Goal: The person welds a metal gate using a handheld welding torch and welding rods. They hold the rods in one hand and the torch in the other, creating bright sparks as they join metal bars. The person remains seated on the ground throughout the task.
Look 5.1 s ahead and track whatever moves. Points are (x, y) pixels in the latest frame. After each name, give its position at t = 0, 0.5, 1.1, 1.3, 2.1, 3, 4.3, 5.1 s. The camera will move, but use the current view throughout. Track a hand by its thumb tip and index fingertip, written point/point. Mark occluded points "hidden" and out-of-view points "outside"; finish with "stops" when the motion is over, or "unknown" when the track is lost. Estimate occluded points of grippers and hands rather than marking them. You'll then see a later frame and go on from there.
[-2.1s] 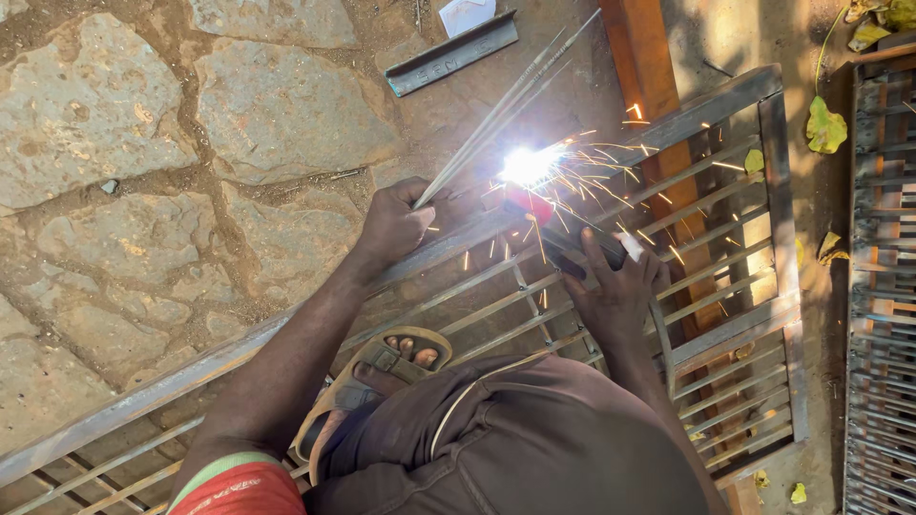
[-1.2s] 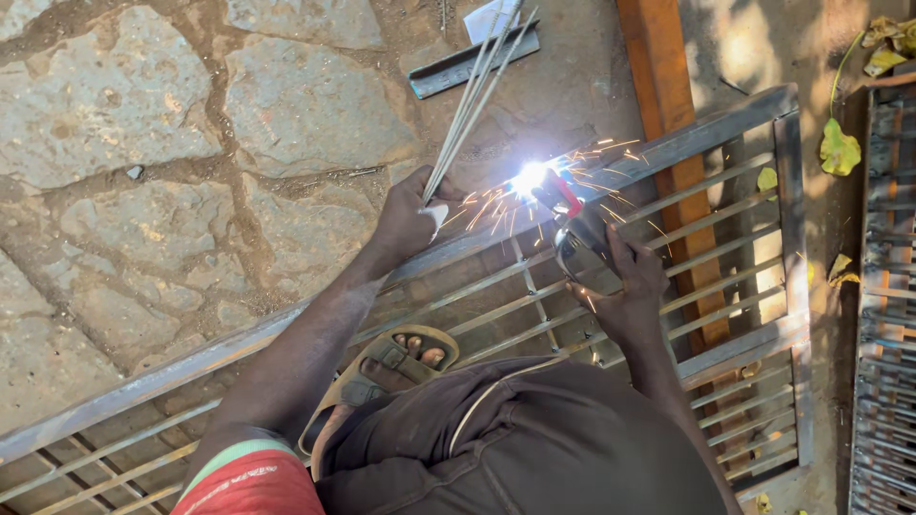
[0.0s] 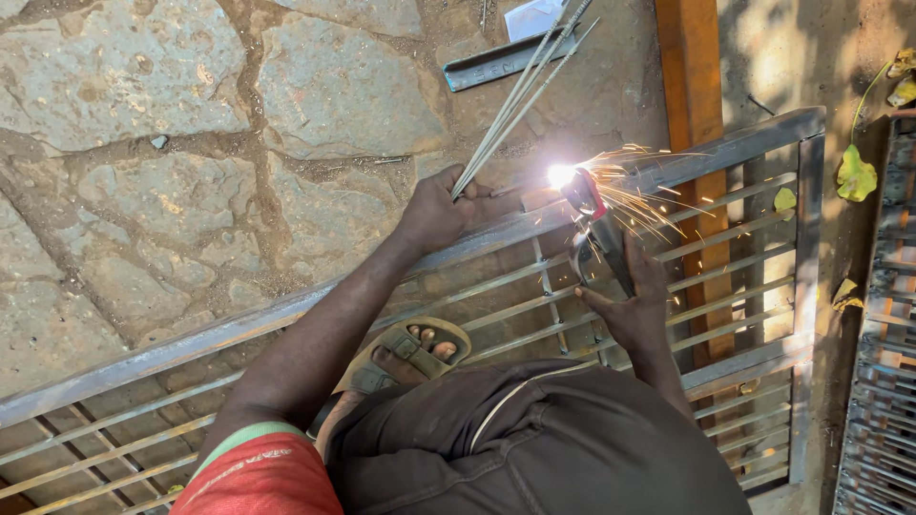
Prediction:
black and red welding electrode holder: (603, 233) (606, 233) (604, 230) (603, 230) (599, 233) (697, 276) (750, 307) (764, 321)
bunch of grey welding rods: (512, 103) (516, 106) (515, 107) (516, 106) (507, 107) (509, 92) (601, 153) (631, 173)
single grey welding rod: hidden hidden hidden hidden hidden hidden (682, 189) (652, 209)
thin flat metal hinge plate: (537, 182) (559, 170) (560, 172) (560, 170) hidden (558, 181) stops
left hand: (469, 203)/(471, 198) (471, 208)/(474, 199) (469, 203)/(468, 199) (465, 202)/(466, 200) (461, 206)/(463, 201) (468, 189)/(460, 185) (518, 188)/(516, 167) (522, 193)/(525, 174)
right hand: (580, 296)/(632, 231) (581, 296)/(632, 230) (583, 295)/(634, 227) (582, 295)/(631, 226) (575, 292)/(624, 223) (642, 331)/(681, 292) (800, 385)/(704, 334) (778, 388)/(728, 368)

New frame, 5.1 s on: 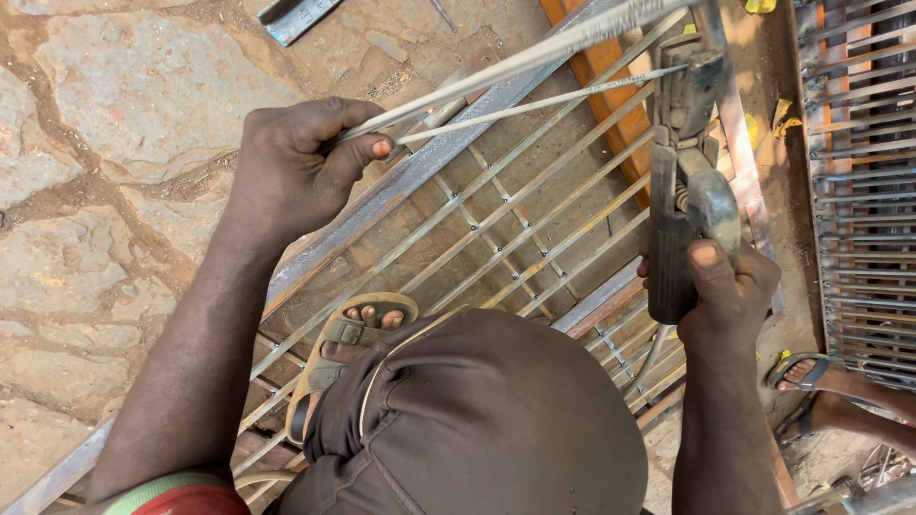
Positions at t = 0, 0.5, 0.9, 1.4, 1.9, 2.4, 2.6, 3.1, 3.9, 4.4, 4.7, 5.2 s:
black and red welding electrode holder: (683, 183) (711, 185) (878, 358) outside (867, 120) (829, 141) (867, 142) (703, 152) (864, 362) (760, 202) (737, 194) (720, 188)
bunch of grey welding rods: (494, 74) (391, 54) (358, 56) (388, 40) (413, 58) (410, 51) (409, 64) (433, 57) stops
single grey welding rod: (541, 104) (537, 95) outside outside outside outside outside (683, 0) (696, 38) (545, 84) (530, 83) (532, 83)
thin flat metal hinge plate: (426, 117) (426, 117) (426, 117) (429, 97) (421, 102) (426, 101) (430, 95) (425, 100) (420, 101) (424, 99) (423, 97) hidden
left hand: (389, 140)/(385, 117) (356, 105)/(334, 116) (376, 146)/(368, 156) (386, 156)/(372, 150) (389, 166)/(380, 152) (381, 159)/(378, 149) (380, 161)/(375, 153) (390, 158)/(382, 154) (383, 155)/(381, 147) (387, 153)/(387, 154) stops
right hand: (705, 249)/(665, 241) (737, 246)/(701, 220) (884, 312)/(863, 290) (817, 305)/outside (715, 197)/(898, 141) (690, 216)/(855, 155) (715, 210)/(880, 176) (653, 243)/(722, 172) (686, 325)/(755, 244) (703, 329)/(768, 241) (701, 330)/(758, 237) (723, 333)/(765, 236)

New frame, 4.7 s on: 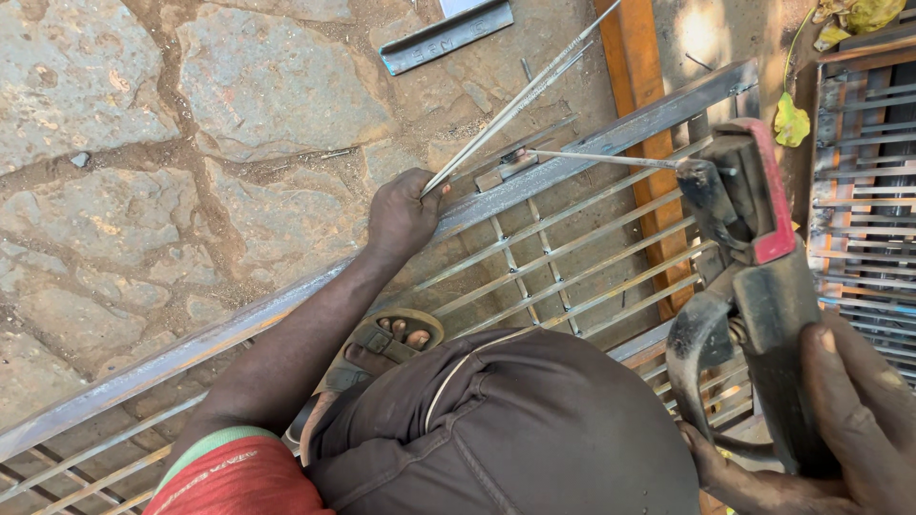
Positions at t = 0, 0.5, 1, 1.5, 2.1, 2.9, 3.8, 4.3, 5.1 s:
black and red welding electrode holder: (770, 293) (753, 285) (748, 285) (739, 286) (737, 282) (731, 281) (724, 277) (725, 275) (719, 272)
single grey welding rod: (604, 157) (602, 158) (601, 161) (595, 164) (592, 163) stops
right hand: (715, 408)/(789, 333) (733, 415)/(791, 335) (714, 430)/(792, 332) (684, 428)/(779, 328) (693, 421)/(769, 323) (713, 418)/(774, 323) (683, 425)/(764, 315) (673, 417)/(757, 311) (680, 405)/(759, 304)

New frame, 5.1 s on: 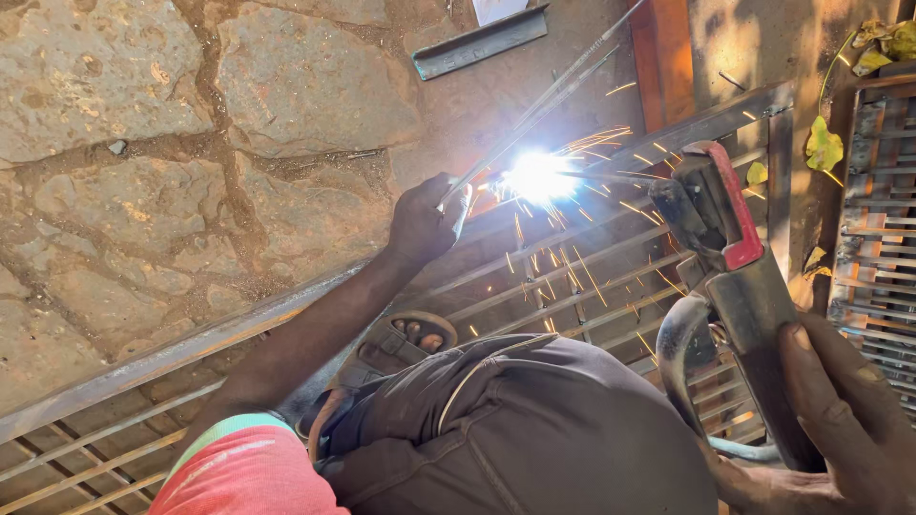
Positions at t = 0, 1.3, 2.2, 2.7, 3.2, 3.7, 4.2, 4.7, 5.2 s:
black and red welding electrode holder: (744, 296) (742, 290) (826, 329) (808, 363) (794, 392) (781, 417) (906, 306) (779, 178) (748, 165)
bunch of grey welding rods: (530, 114) (529, 109) (506, 113) (463, 103) (150, 248) (114, 228) (146, 229) stops
single grey welding rod: (613, 176) (606, 170) (696, 166) (768, 200) (828, 229) (766, 247) (719, 177) (657, 86) (639, 90)
left hand: (465, 191)/(461, 191) (466, 189)/(461, 190) (456, 191)/(448, 192) (390, 191)/(387, 175) (137, 315)/(129, 300) (127, 288)/(126, 299) (159, 284)/(153, 293) (158, 281)/(156, 296) (151, 284)/(144, 295)
right hand: (696, 429)/(786, 333) (725, 427)/(784, 328) (718, 440)/(867, 365) unknown

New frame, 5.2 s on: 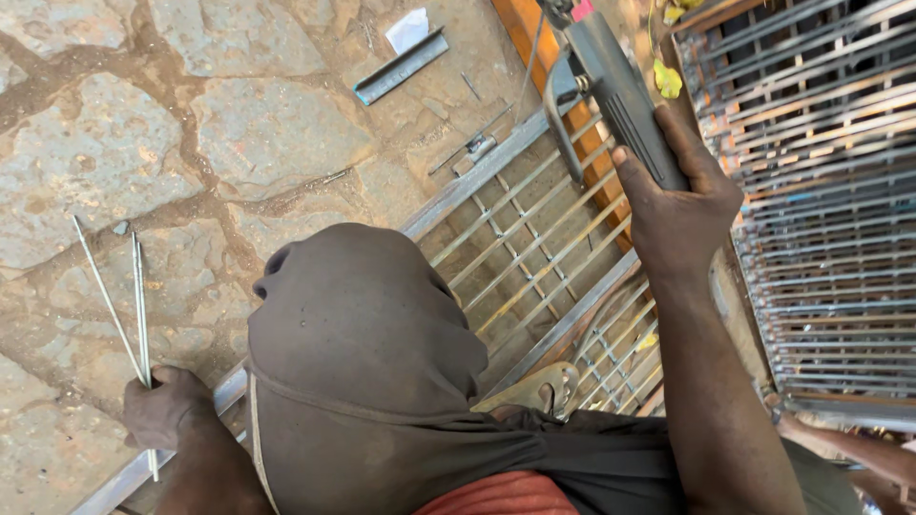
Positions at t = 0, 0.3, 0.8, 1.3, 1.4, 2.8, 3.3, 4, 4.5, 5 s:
black and red welding electrode holder: (615, 83) (620, 82) (627, 84) (634, 83) (626, 83) (590, 88) (581, 87) (575, 91) (560, 85) (555, 86)
single grey welding rod: (532, 57) (531, 58) (537, 63) (538, 48) (538, 50) (520, 69) (513, 71) (510, 80) (500, 80) (495, 80)
right hand: (620, 155)/(666, 108) (623, 148)/(670, 103) (630, 149)/(676, 104) (635, 150)/(685, 106) (633, 152)/(682, 109) (611, 162)/(651, 114) (602, 164)/(640, 115) (597, 166)/(635, 115) (581, 158)/(616, 107) (575, 158)/(609, 106)

